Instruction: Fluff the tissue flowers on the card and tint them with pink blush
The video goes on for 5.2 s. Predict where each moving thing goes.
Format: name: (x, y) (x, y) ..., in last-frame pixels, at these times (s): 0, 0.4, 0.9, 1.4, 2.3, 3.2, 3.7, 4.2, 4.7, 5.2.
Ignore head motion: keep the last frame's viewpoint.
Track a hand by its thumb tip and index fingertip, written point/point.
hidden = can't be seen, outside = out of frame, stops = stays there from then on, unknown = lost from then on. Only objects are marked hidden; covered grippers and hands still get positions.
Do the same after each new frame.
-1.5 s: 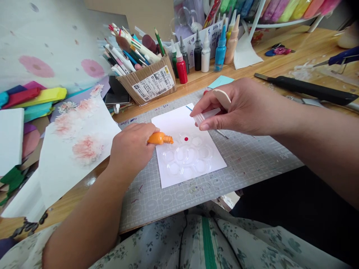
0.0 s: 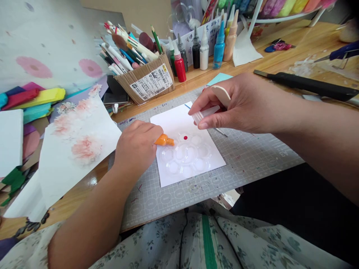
orange paint bottle: (161, 140) (161, 140) (161, 139) (160, 139) (159, 138) (156, 136) (154, 134) (161, 140) (163, 143) (161, 146)
clear nozzle cap: (204, 114) (204, 114) (205, 114) (204, 114) (205, 114) (205, 115) (192, 116) (184, 124) (175, 132) (177, 133)
flat wooden craft stick: (222, 93) (223, 93) (223, 94) (223, 93) (223, 93) (223, 93) (213, 99) (204, 112) (194, 114) (202, 118)
left hand: (151, 137)/(161, 141) (151, 138)/(162, 140) (150, 138)/(162, 140) (149, 136)/(160, 139) (148, 135)/(158, 139) (148, 136)/(158, 135) (167, 138)/(159, 129) (173, 146)/(173, 136) (174, 148)/(173, 139) (174, 151)/(173, 142)
right hand: (195, 130)/(192, 118) (195, 131)/(192, 118) (196, 129)/(193, 117) (195, 129)/(192, 118) (194, 127)/(193, 118) (195, 129)/(193, 118) (183, 127)/(184, 119) (172, 139)/(172, 125) (166, 135)/(178, 136) (166, 150)/(170, 131)

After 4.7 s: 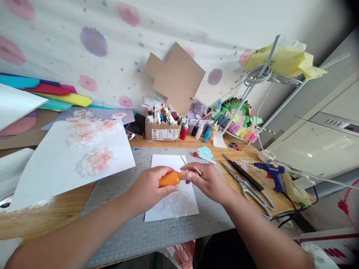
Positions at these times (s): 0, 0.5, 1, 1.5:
right hand: (183, 176)/(182, 179) (181, 184)/(181, 174) (179, 181)/(184, 180) (173, 185)/(175, 176)

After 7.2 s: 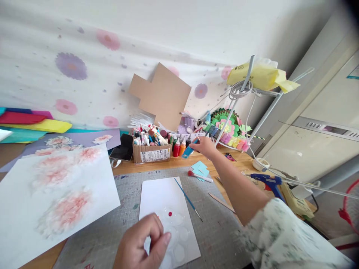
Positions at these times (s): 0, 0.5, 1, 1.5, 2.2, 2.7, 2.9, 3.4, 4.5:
blue paint bottle: (188, 151) (170, 230) (169, 237) (170, 230) (170, 229) (173, 233) (174, 234) (173, 229) (161, 214)
blue-stained nozzle cap: (195, 140) (195, 217) (194, 227) (193, 217) (197, 224) (196, 221) (211, 208) (233, 218) (215, 199)
flat wooden craft stick: hidden (213, 210) (216, 225) (212, 207) (213, 218) (209, 212) (232, 203) (247, 206) (230, 190)
right hand: (189, 145)/(191, 146) (186, 230)/(186, 214) (185, 245)/(185, 230) (186, 238)/(187, 219) (187, 241)/(186, 228) (190, 238)/(188, 222) (207, 227)/(202, 209) (240, 231)/(230, 208) (214, 209)/(211, 196)

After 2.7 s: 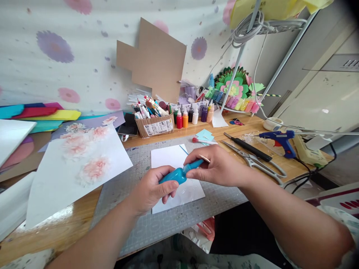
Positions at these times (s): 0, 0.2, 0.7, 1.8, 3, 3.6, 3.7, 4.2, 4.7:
blue paint bottle: (174, 177) (174, 177) (171, 172) (164, 167) (173, 170) (172, 169) stops
blue-stained nozzle cap: (192, 166) (204, 153) (221, 153) (213, 152) (225, 150) (223, 151) stops
flat wooden craft stick: (204, 158) (224, 145) (236, 141) (228, 142) (237, 140) (235, 141) (234, 141) stops
left hand: (180, 182)/(178, 185) (176, 178)/(178, 184) (168, 178)/(179, 169) (171, 174)/(169, 161) (178, 174)/(175, 167) (176, 173)/(173, 165) stops
right hand: (186, 177)/(186, 168) (200, 167)/(196, 155) (228, 162)/(219, 146) (212, 159)/(210, 151) (221, 155)/(220, 148) (219, 157)/(218, 149) stops

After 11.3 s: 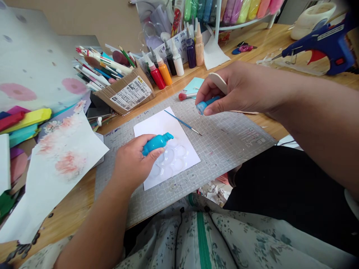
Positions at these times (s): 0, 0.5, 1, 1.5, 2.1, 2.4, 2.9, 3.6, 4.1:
blue paint bottle: (156, 143) (157, 144) (156, 143) (150, 139) (152, 148) (149, 151) (135, 170) (140, 160) (152, 153)
blue-stained nozzle cap: (206, 105) (206, 106) (206, 106) (190, 114) (166, 133) (160, 138) (146, 141) (144, 137) (154, 139)
flat wooden craft stick: (219, 82) (219, 83) (219, 84) (205, 92) (181, 120) (170, 117) (164, 115) (157, 117) (165, 130)
left hand: (161, 147)/(157, 139) (161, 148)/(157, 139) (161, 148)/(156, 139) (154, 143)/(155, 135) (160, 153)/(160, 142) (155, 154)/(161, 147) (128, 156)/(155, 168) (135, 155)/(155, 161) (157, 158)/(159, 148)
right hand: (201, 115)/(199, 106) (201, 110)/(197, 105) (201, 114)/(197, 106) (185, 124)/(183, 115) (163, 148)/(160, 139) (148, 142)/(166, 141) (139, 166)/(146, 147) (130, 161)/(148, 142) (140, 160)/(158, 145)

